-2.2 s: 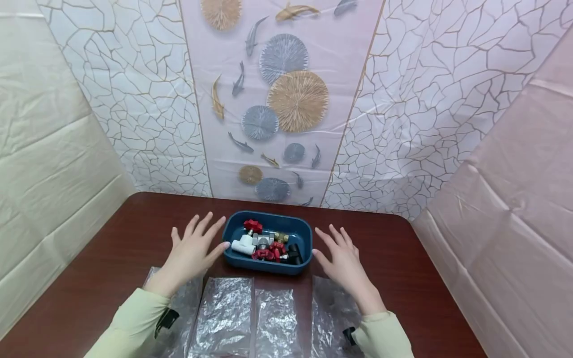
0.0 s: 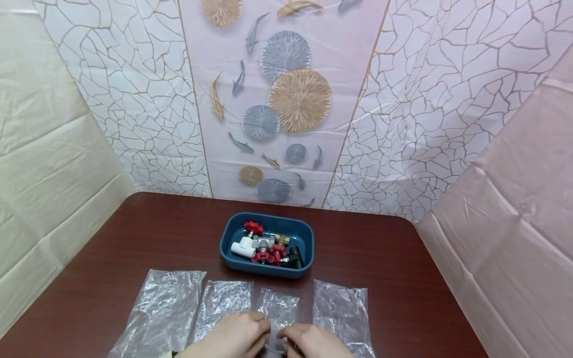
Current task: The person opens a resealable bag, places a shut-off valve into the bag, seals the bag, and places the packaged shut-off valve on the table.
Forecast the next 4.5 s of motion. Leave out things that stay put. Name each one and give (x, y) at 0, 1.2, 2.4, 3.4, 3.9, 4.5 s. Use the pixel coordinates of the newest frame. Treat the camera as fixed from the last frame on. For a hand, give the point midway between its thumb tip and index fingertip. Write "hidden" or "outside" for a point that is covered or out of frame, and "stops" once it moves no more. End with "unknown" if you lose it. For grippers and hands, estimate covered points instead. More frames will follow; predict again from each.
small clear resealable bag: (278, 318) (272, 311) (278, 312) (283, 303) (282, 300) (279, 296)
left hand: (273, 336) (276, 283) (281, 302) (279, 321) (278, 310) (271, 296)

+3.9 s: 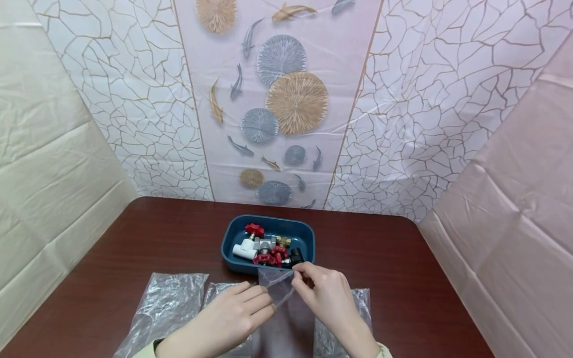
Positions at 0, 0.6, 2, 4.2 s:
small clear resealable bag: (282, 300) (278, 296) (277, 311) (281, 313)
left hand: (278, 309) (271, 296) (266, 305) (272, 309)
right hand: (302, 271) (296, 274) (301, 292) unknown

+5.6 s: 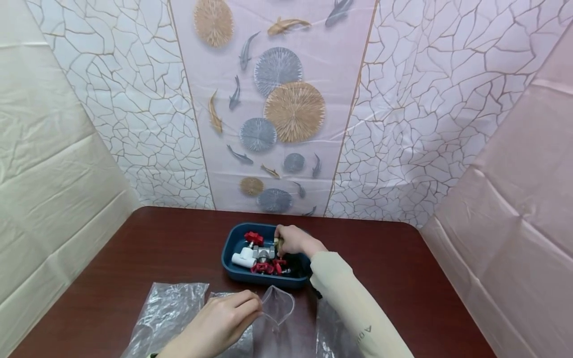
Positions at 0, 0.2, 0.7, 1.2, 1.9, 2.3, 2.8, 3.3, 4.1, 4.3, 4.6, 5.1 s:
brass shut-off valve with red handle: (279, 247) (278, 247) (279, 252) (282, 253) (284, 249) (287, 233) (294, 250) (296, 286) (286, 308) (284, 310) (284, 316) (286, 316)
left hand: (270, 312) (270, 314) (271, 317) (271, 319) (273, 317) (277, 311) (279, 302) (282, 301) (284, 308) (284, 309) (283, 312) (282, 314)
right hand: (282, 244) (281, 244) (282, 255) (284, 256) (288, 250) (291, 234) (298, 250) (298, 285) (289, 306) (288, 311) (290, 316) (287, 312)

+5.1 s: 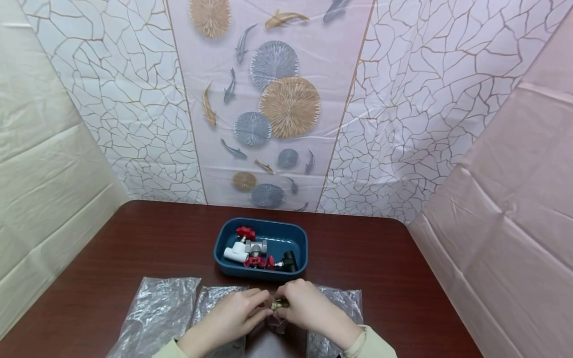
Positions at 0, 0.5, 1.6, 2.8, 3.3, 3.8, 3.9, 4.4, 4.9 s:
small clear resealable bag: (278, 317) (282, 315) (281, 314) (283, 306) (284, 307) stops
right hand: (280, 306) (285, 290) (295, 292) (304, 286) (303, 297) stops

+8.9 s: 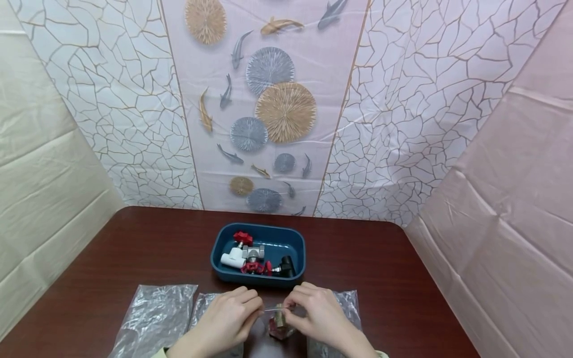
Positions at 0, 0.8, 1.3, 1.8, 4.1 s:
right hand: (290, 308) (304, 308) (299, 308) (300, 309) (296, 317)

